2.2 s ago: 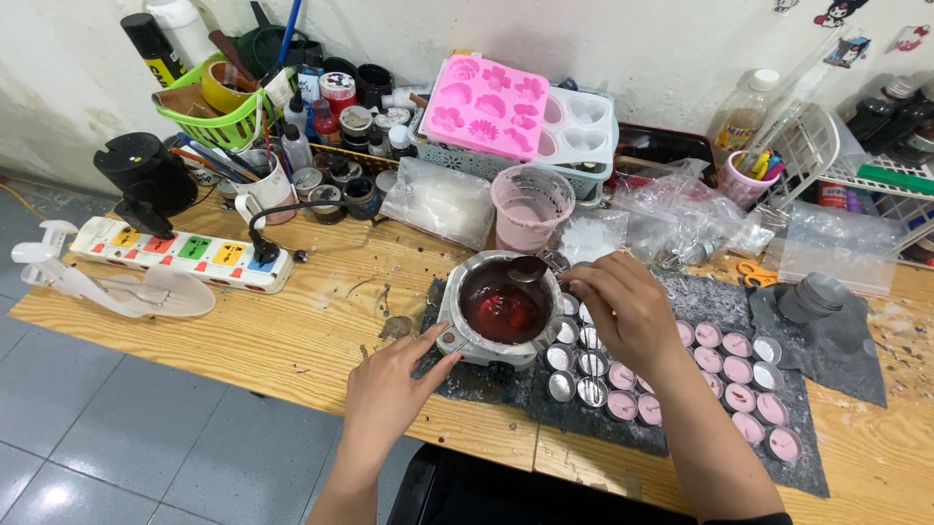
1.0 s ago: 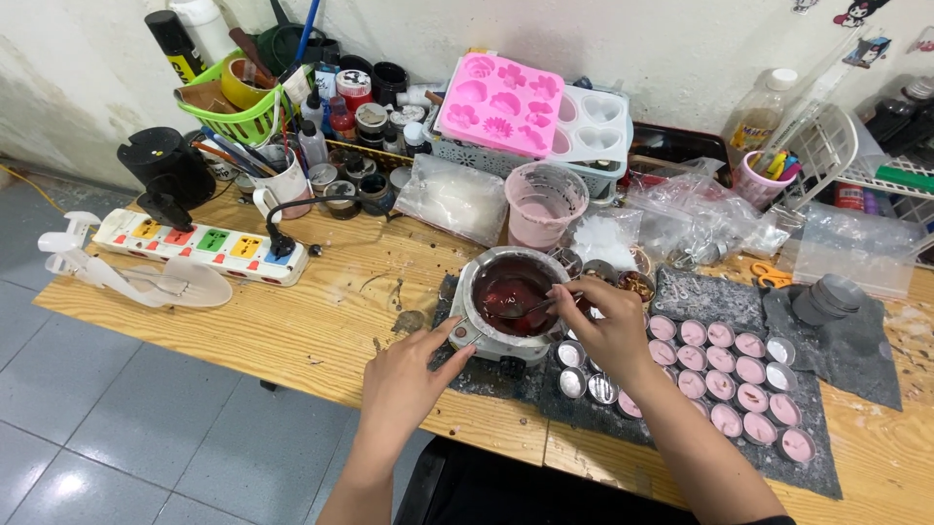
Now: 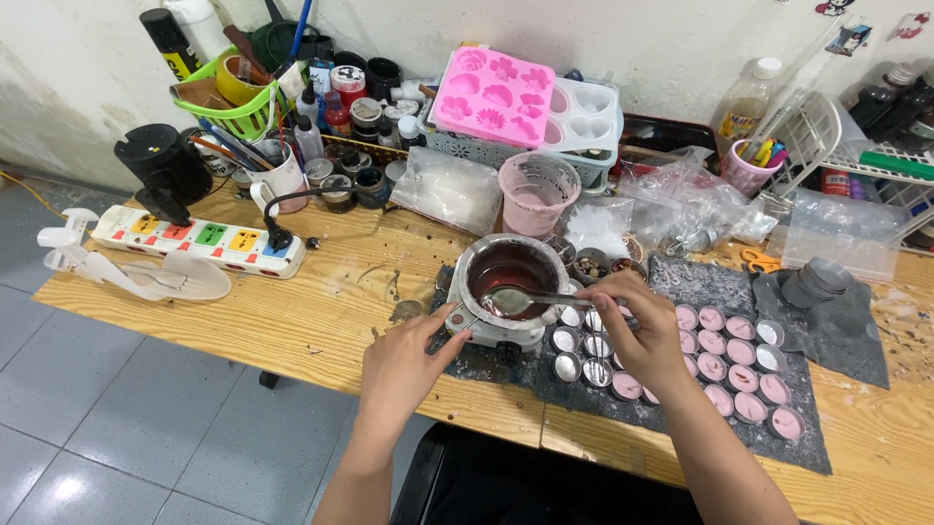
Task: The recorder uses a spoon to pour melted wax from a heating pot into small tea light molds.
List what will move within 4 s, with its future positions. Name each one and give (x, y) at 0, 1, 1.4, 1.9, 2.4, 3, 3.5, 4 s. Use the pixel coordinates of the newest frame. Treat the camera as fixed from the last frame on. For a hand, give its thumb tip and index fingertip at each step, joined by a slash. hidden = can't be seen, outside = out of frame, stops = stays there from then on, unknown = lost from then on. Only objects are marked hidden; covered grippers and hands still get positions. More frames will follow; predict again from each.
metal spoon: (543, 299) (550, 311) (548, 302) (545, 307) (607, 286) (753, 305) (582, 275) (559, 279)
right hand: (593, 297)/(580, 295) (587, 339)/(582, 329) (617, 302)/(600, 300) (599, 327)/(586, 324) (698, 293)/(677, 290) (751, 302)/(751, 298) (631, 270)/(622, 261) (599, 304)/(616, 310)

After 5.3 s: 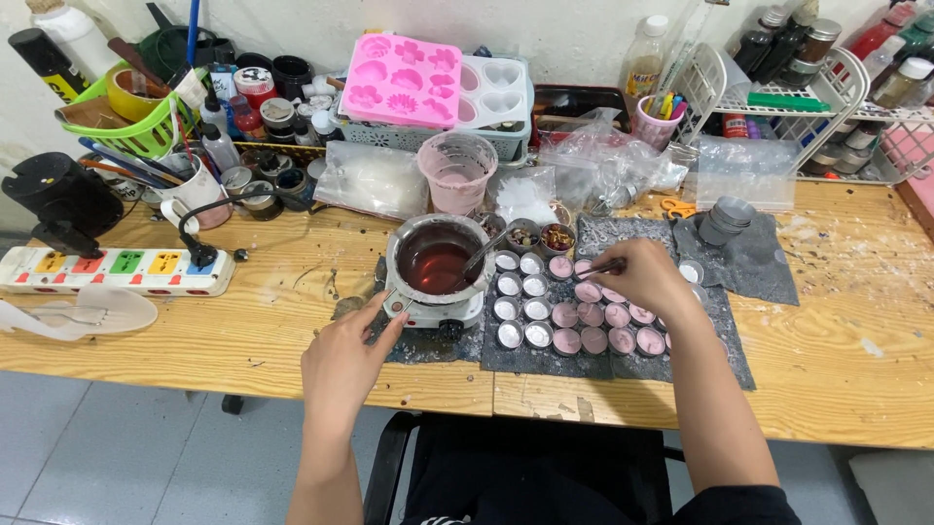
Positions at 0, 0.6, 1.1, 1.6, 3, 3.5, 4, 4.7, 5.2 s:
metal spoon: (487, 248) (487, 248) (487, 248) hidden (484, 252) (471, 243) (468, 230) (464, 245) (460, 245)
metal tweezers: (598, 268) (599, 251) (619, 228) (466, 259) (523, 312) stops
aluminium tea light cup: (560, 267) (562, 267) (540, 228) (439, 275) (424, 277) (426, 279) (426, 276) (441, 266) (433, 265)
pink wax disc: (560, 265) (562, 265) (540, 227) (439, 274) (424, 277) (425, 277) (426, 276) (441, 266) (433, 265)
right hand: (593, 277)/(595, 263) (588, 250)/(602, 249) (603, 222)/(624, 216) (457, 270)/(465, 252) (506, 238)/(499, 226) (504, 217)/(492, 221) (500, 214)/(494, 218) (484, 259)/(473, 252) (481, 259)/(472, 252)

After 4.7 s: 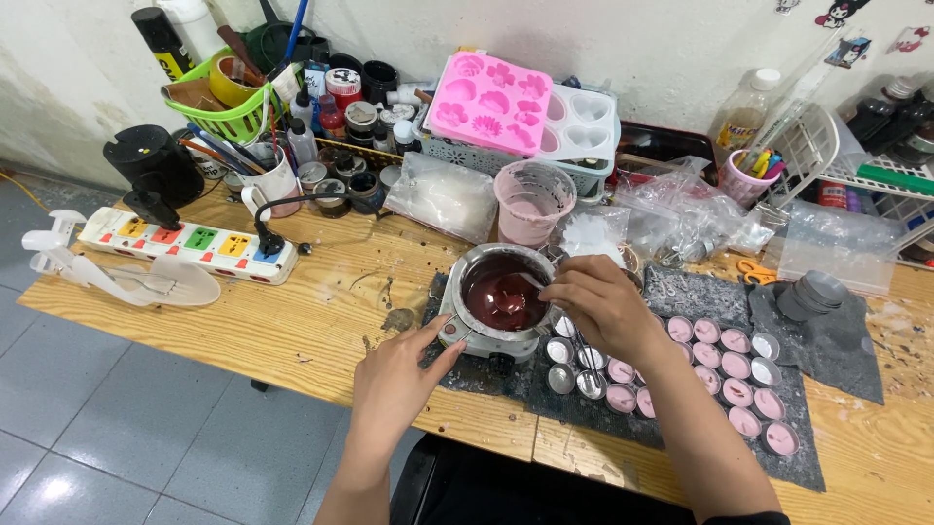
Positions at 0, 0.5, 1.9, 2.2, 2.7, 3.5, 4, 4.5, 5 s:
metal spoon: (534, 283) (530, 282) (514, 279) (528, 280) (520, 279) (549, 279) (525, 284) (518, 282) (516, 278)
aluminium tea light cup: (511, 303) (504, 302) (500, 307) (509, 290) (504, 302) (502, 295) (503, 298) (507, 308) (489, 310)
pink wax disc: (511, 303) (504, 302) (500, 307) (509, 290) (504, 302) (502, 295) (503, 298) (507, 308) (489, 310)
right hand: (555, 303)/(546, 295) (552, 302)/(545, 294) (552, 305)/(543, 296) (551, 301)/(547, 293) (548, 302)/(541, 291) (606, 249)/(587, 261) (543, 301)/(541, 293) stops

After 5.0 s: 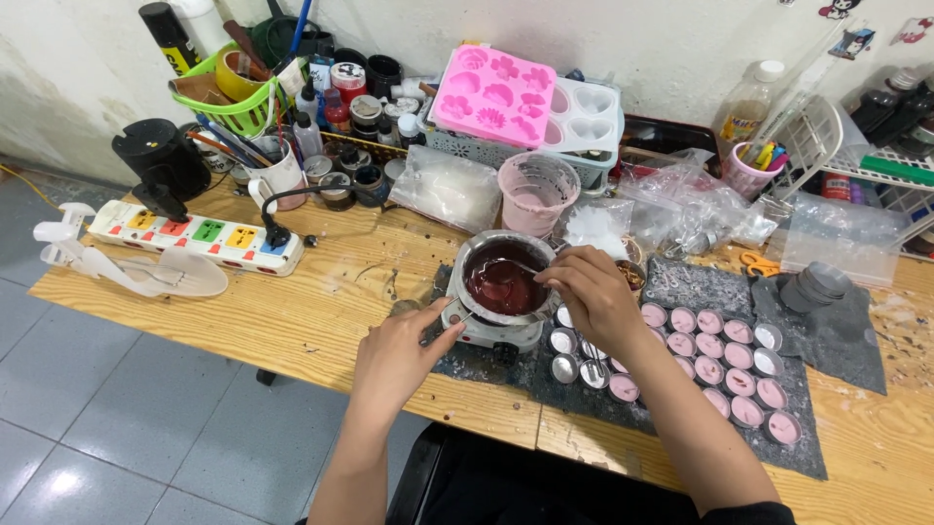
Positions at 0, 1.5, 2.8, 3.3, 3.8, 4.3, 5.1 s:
metal spoon: (518, 265) (539, 275) (553, 258) (539, 280) (544, 268) (534, 266) (541, 304)
aluminium tea light cup: (492, 296) (498, 285) (501, 289) (491, 297) (496, 301) (503, 285) (489, 274)
pink wax disc: (492, 296) (498, 285) (501, 289) (491, 297) (496, 301) (503, 285) (489, 274)
right hand: (546, 282)/(544, 277) (551, 286)/(550, 281) (605, 240)/(587, 245) (572, 254)/(557, 260) (584, 249)/(566, 255) (551, 284)/(544, 275) (552, 319)/(550, 296)

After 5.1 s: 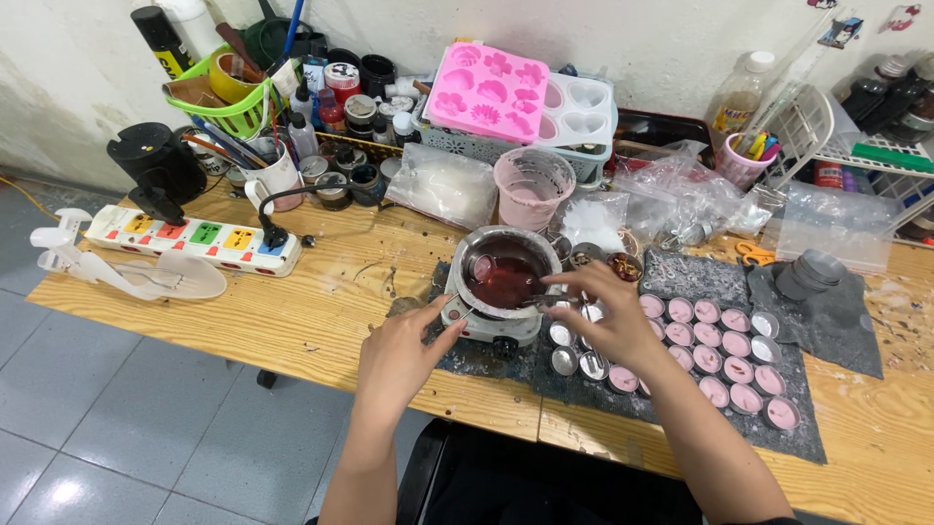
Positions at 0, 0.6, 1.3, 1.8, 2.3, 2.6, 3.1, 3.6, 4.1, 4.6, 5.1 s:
metal tweezers: (593, 359) (588, 323) (585, 241) (514, 265) (514, 260) (547, 256) (557, 250) (542, 262) (540, 260) (576, 273) (594, 281)
aluminium tea light cup: (483, 268) (483, 268) (483, 268) (488, 272) (494, 273) (524, 266) (534, 259) (528, 277) (525, 277) (536, 281) (549, 276)
pink wax disc: (483, 268) (483, 268) (483, 268) (488, 272) (494, 273) (521, 266) (518, 267) (515, 268) (494, 299) stops
right hand: (549, 313)/(546, 290) (584, 337)/(606, 338) (598, 241)/(587, 226) (529, 267)/(522, 253) (535, 260)/(529, 251) (563, 259)/(559, 250) (591, 262)/(574, 247) (559, 268)/(552, 258) (544, 264)/(552, 253) (596, 286)/(597, 273) (616, 294)/(618, 285)

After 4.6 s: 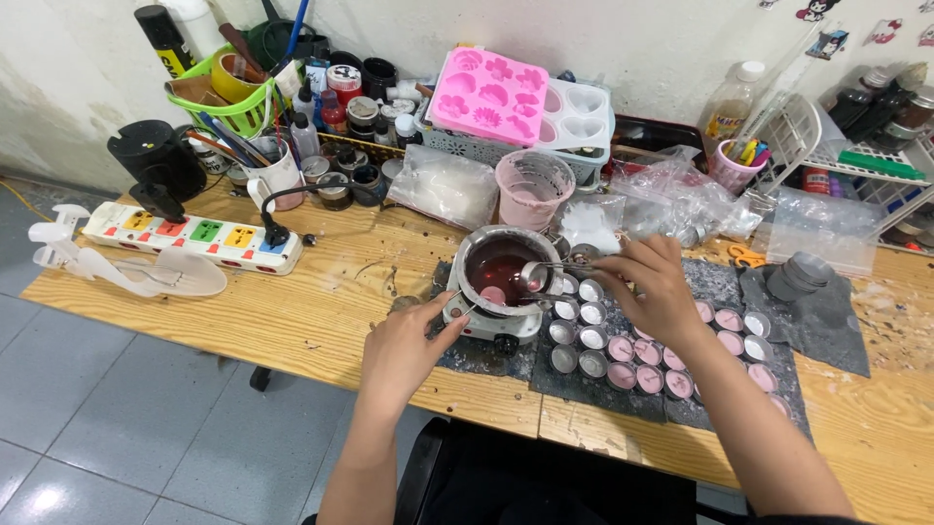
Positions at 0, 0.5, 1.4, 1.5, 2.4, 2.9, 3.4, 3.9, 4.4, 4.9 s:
metal spoon: (544, 298) (544, 298) (544, 298) (544, 298) (544, 298) (544, 298) (546, 293) (527, 270) (523, 253) (553, 240)
metal tweezers: (575, 267) (592, 275) (612, 274) (641, 275) (651, 304) (598, 320) (602, 332) (606, 349) stops
aluminium tea light cup: (536, 276) (549, 271) (570, 267) (594, 263) (625, 318) (626, 317) (626, 317) (626, 317) hidden hidden
right hand: (593, 282)/(594, 269) (612, 290)/(614, 281) (631, 293)/(633, 285) (664, 288)/(665, 279) (659, 315)/(661, 305) (596, 335)/(598, 322) (546, 326)/(553, 275) (528, 269)/(519, 244) (541, 263)/(536, 256) (576, 240)/(571, 237)

